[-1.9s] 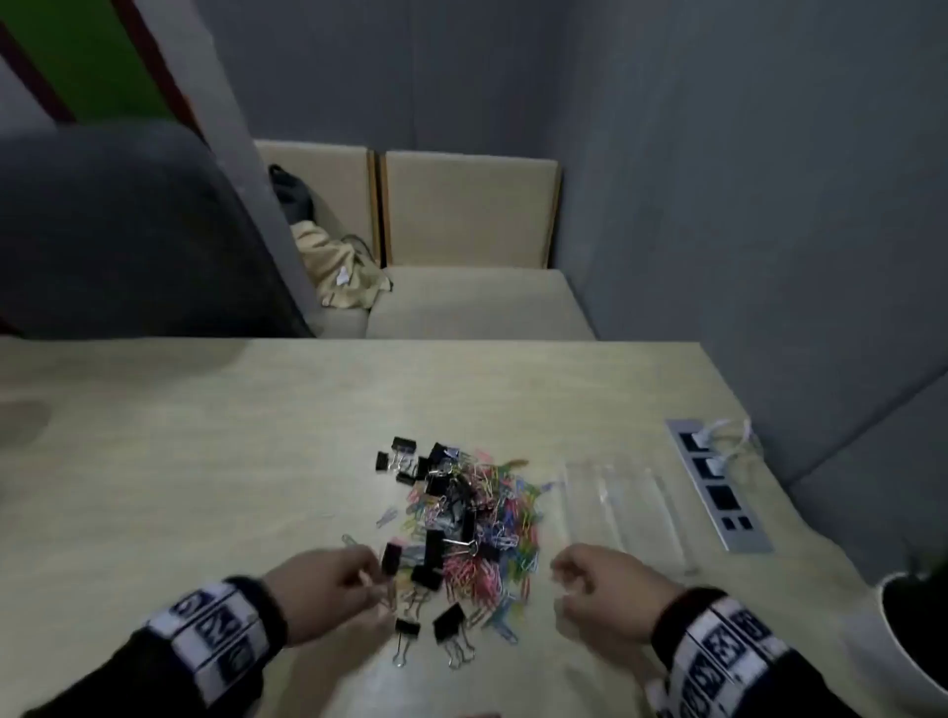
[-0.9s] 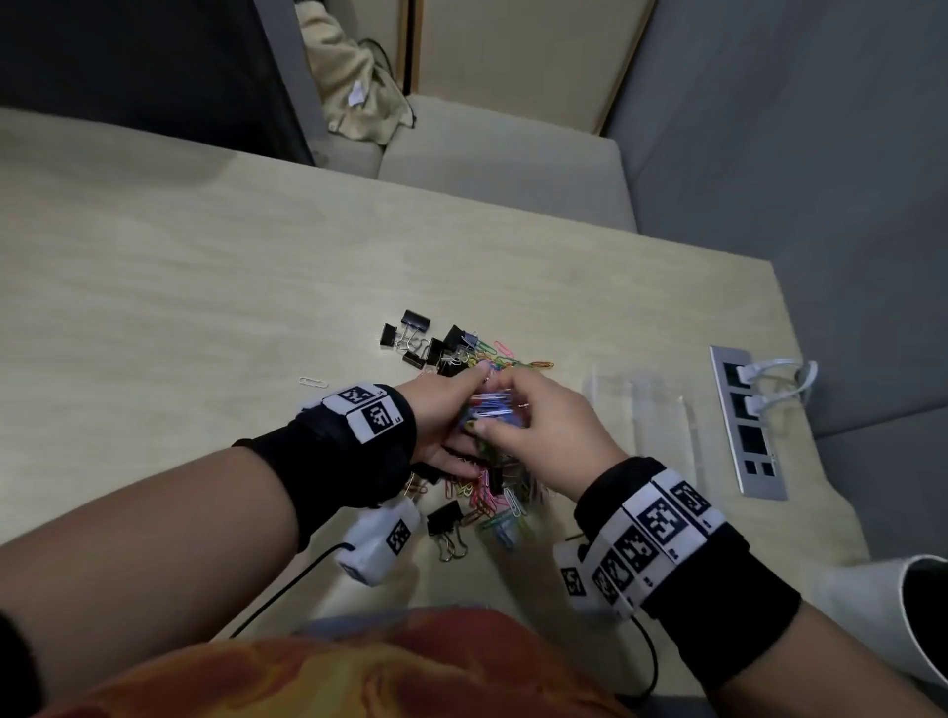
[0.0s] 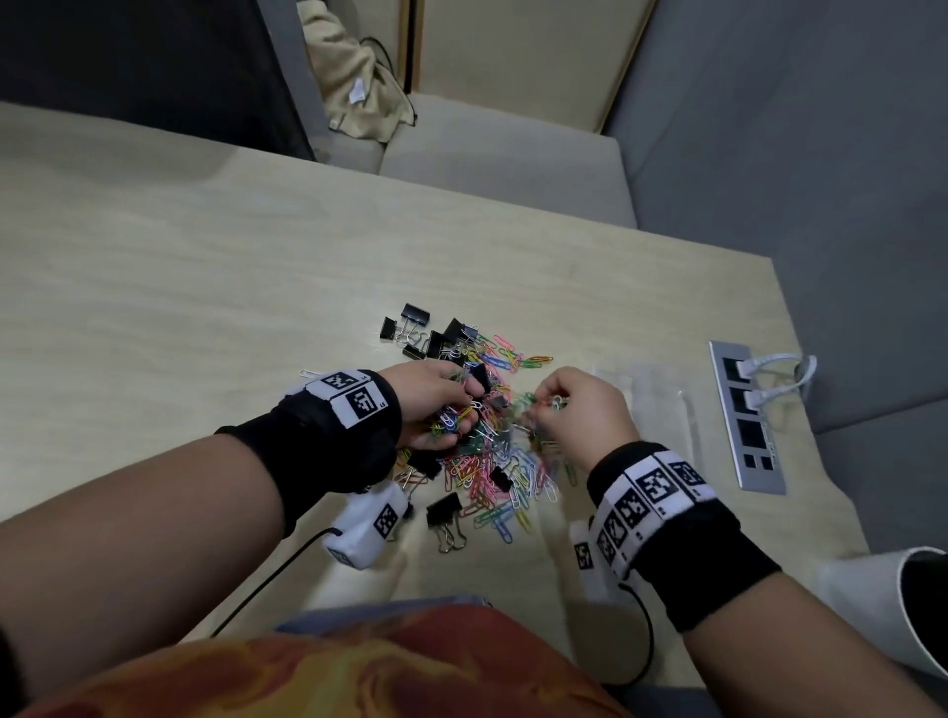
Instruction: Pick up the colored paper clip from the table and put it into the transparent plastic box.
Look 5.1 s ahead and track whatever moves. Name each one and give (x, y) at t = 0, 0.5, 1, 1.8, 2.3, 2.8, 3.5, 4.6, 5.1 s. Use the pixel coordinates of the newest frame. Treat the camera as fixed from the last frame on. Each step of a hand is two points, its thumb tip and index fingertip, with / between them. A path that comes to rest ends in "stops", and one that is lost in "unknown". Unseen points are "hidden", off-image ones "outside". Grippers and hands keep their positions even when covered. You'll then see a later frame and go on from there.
bunch of colored paper clips: (453, 420) (456, 412) (434, 408) (566, 411) (632, 428) (624, 421) stops
bunch of colored paper clips: hidden hidden hidden hidden hidden hidden (456, 434) (420, 409) (418, 412)
left hand: (469, 399)/(478, 395) (483, 373)/(479, 394) (459, 366)/(453, 386) (607, 385)/(594, 402) (653, 372)/(645, 398) (495, 477)/(527, 446) (495, 385)/(494, 398) (448, 364)/(450, 395) (447, 367)/(448, 400)
right hand: (536, 404)/(538, 400) (516, 382)/(508, 360) (498, 391)/(485, 370) (637, 415)/(631, 420) (648, 438)/(640, 431) (553, 472)/(556, 424) (525, 446)/(524, 444) (515, 442)/(509, 434) (512, 437)/(500, 430)

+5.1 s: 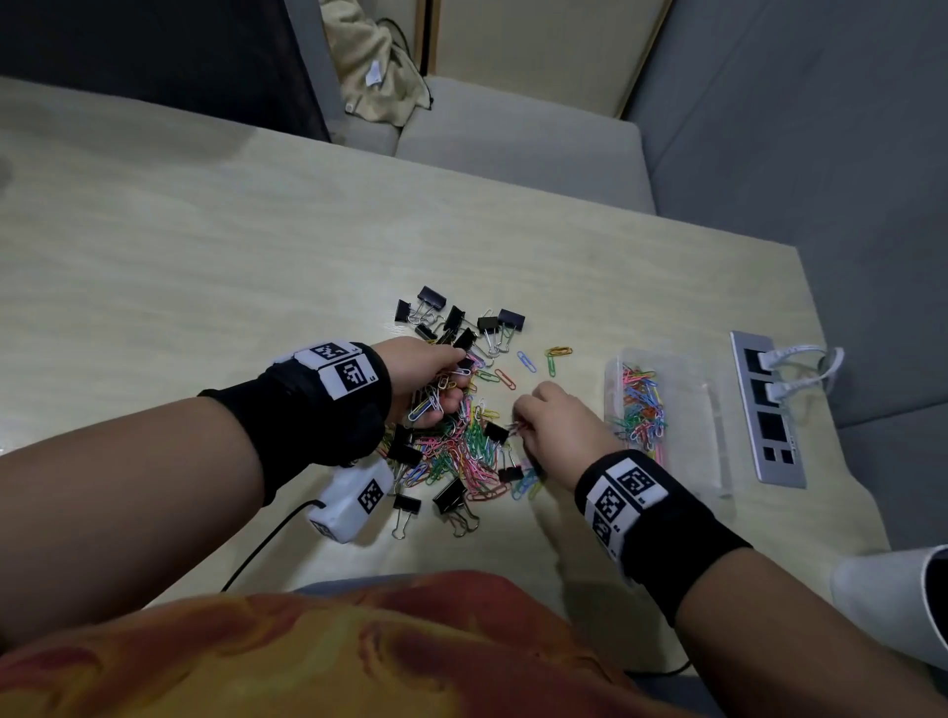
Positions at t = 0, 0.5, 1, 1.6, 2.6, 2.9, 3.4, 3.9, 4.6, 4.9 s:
bunch of colored paper clips: (436, 395) (449, 403) (430, 391) (454, 403) (423, 387) (445, 392) (605, 399) (649, 412) stops
left hand: (465, 351)/(466, 384) (485, 351)/(482, 380) (453, 361)/(450, 377) (469, 376)/(475, 392) (446, 356)/(444, 373) (468, 361)/(467, 379) (627, 364)/(625, 384) (638, 342)/(645, 367) (533, 435)/(532, 421) (516, 449)/(523, 417)
right hand: (528, 423)/(516, 416) (473, 384)/(469, 361) (465, 461)/(469, 406) (478, 396)/(478, 376) (495, 424)/(485, 414) (518, 410)/(521, 388) (645, 431)/(649, 455) (659, 430)/(652, 418) (566, 462)/(557, 442) (573, 456)/(549, 407)

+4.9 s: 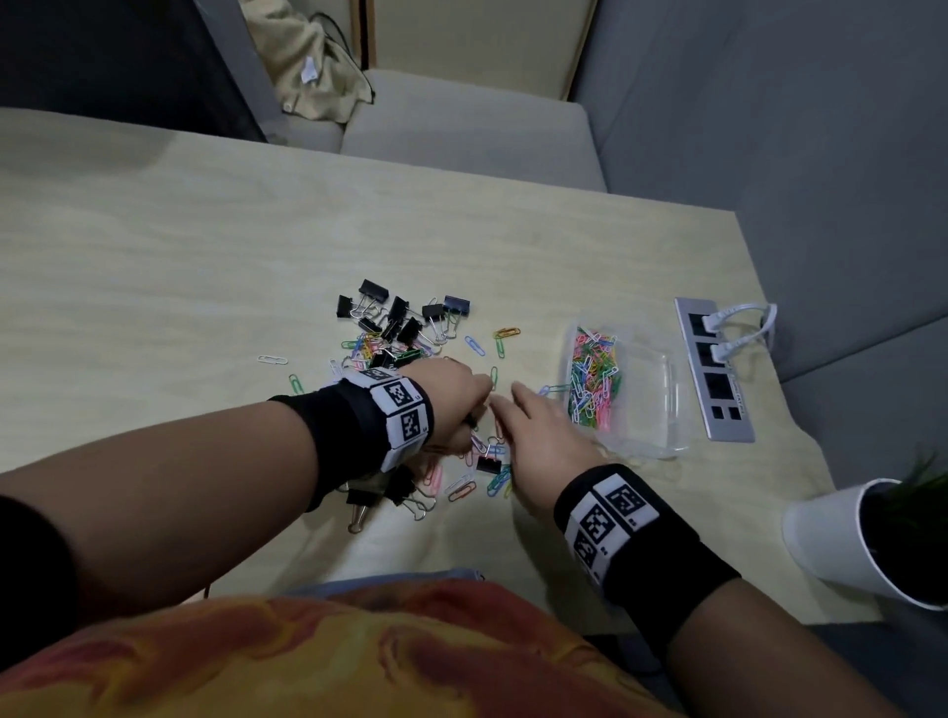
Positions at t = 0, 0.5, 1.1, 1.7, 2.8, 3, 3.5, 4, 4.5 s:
bunch of colored paper clips: hidden hidden hidden (386, 426) (386, 426) (386, 426) (379, 426) (384, 382) (358, 384)
left hand: (467, 433)/(473, 401) (382, 320)/(386, 301) (284, 343)/(272, 325) (374, 358)/(373, 360) (369, 346)/(356, 367) (361, 348)/(351, 367) (361, 352)/(351, 371) (376, 341)/(380, 380) (377, 352)/(372, 370)
right hand: (524, 434)/(498, 388) (493, 351)/(486, 319) (438, 410)/(438, 366) (473, 417)/(465, 421) (420, 417)/(405, 387) (438, 414)/(423, 404) (397, 430)/(390, 406) (394, 387)/(385, 375) (393, 367)/(383, 340)

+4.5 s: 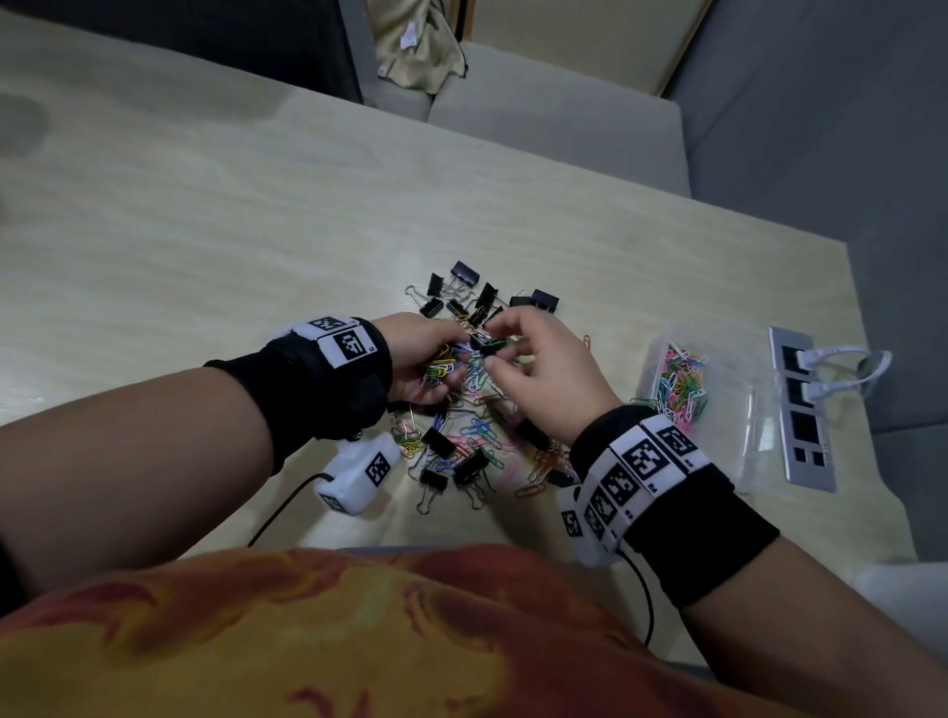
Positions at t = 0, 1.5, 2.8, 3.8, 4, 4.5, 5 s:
bunch of colored paper clips: (449, 367) (680, 390) (680, 397) (680, 397) hidden hidden hidden
left hand: (470, 337)/(466, 355) (698, 329)/(697, 378) (543, 458)/(535, 422) (495, 395)/(494, 377) (509, 401)/(503, 381) (499, 384)/(501, 352) (523, 417)/(529, 401)
right hand: (491, 357)/(485, 328) (715, 405)/(709, 412) (560, 478)/(562, 466) (572, 382)/(562, 378) (567, 422)/(580, 385) (571, 368)/(588, 338) (591, 406)/(587, 382)

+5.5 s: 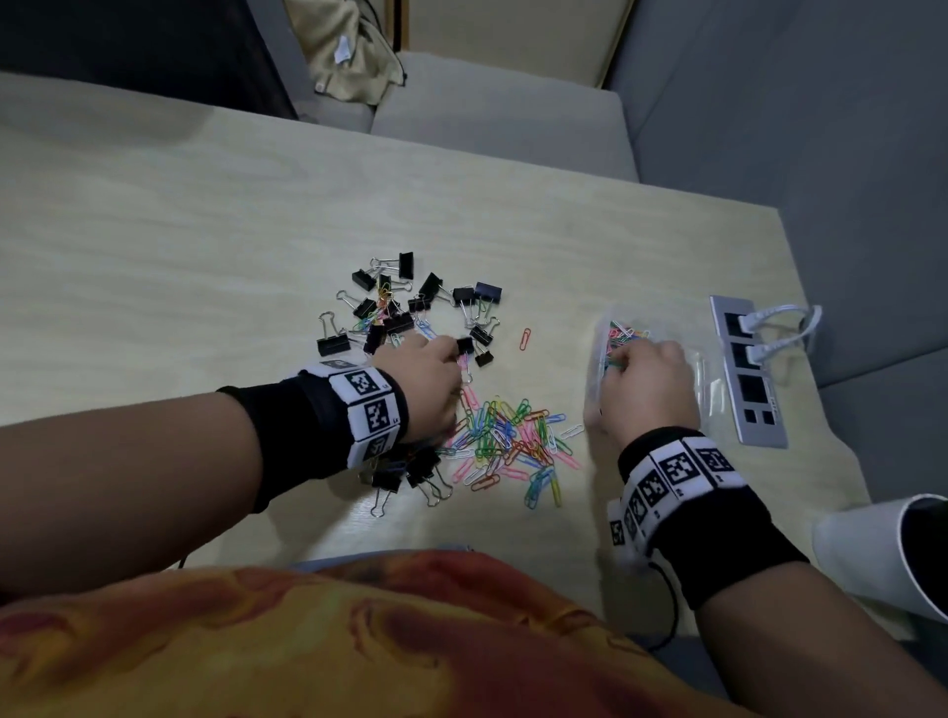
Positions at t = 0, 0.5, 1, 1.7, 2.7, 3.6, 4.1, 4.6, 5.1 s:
bunch of colored paper clips: (508, 441) (508, 441) (508, 441) (508, 441) (508, 441) (508, 441) (508, 441) (508, 441) (442, 445)
small black binder clip: (481, 336) (481, 336) (481, 336) (499, 346) hidden (559, 340) stops
black binder clip: (464, 296) (464, 296) (464, 296) (464, 292) (437, 284) (440, 313) (441, 331) stops
left hand: (457, 396)/(451, 380) (454, 361)/(459, 351) (435, 327)/(439, 315) (453, 290)/(467, 271) (415, 277)/(416, 281) (434, 352)/(438, 342) (441, 379)/(448, 363) (421, 435)/(422, 377) (436, 391)/(430, 376)
right hand: (624, 369)/(620, 355) (531, 383)/(509, 356) (490, 383)/(479, 360) (501, 345)/(497, 341) (534, 316)/(528, 304) (533, 383)/(525, 358) (535, 399)/(497, 368) (522, 516)/(553, 440) (445, 458)/(438, 398)

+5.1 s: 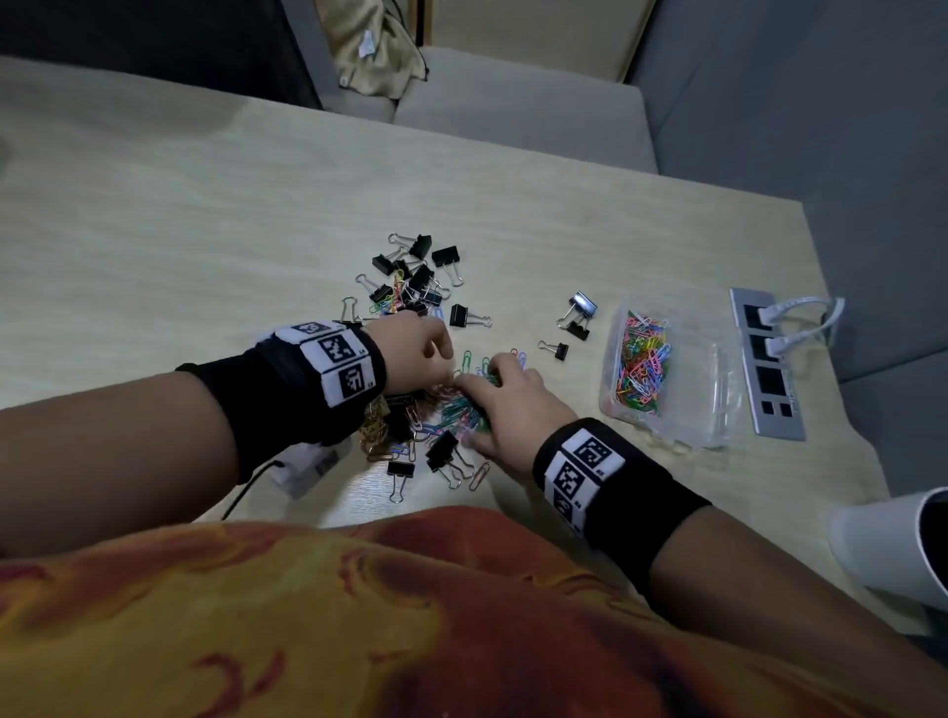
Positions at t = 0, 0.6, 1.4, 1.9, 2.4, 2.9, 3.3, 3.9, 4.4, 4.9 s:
transparent plastic box: (668, 370) (668, 370) (668, 370) (668, 370) (654, 389) (667, 395) (688, 384) stops
bunch of colored paper clips: (465, 410) (463, 354) (422, 345) (506, 352) (628, 347) (688, 368) stops
small bunch of colored paper clips: hidden hidden hidden (561, 429) (561, 429) (561, 429) (561, 429) (540, 437) (507, 441) (464, 395)
left hand: (455, 371)/(449, 357) (474, 306)/(491, 354) (441, 320)/(443, 338) (518, 327)/(520, 346) (625, 321)/(636, 344) (624, 304)/(625, 315) (578, 361)/(581, 356) (525, 345)/(536, 330) (505, 370)/(502, 393) (486, 356)/(489, 382)
right hand: (462, 437)/(457, 379) (449, 369)/(449, 333) (500, 421)/(491, 416) (618, 357)/(612, 350) (610, 431)/(602, 416) (609, 441)/(621, 428) (636, 397)/(630, 376) (537, 456)/(538, 393) (527, 447)/(511, 431) (486, 405)/(499, 362)

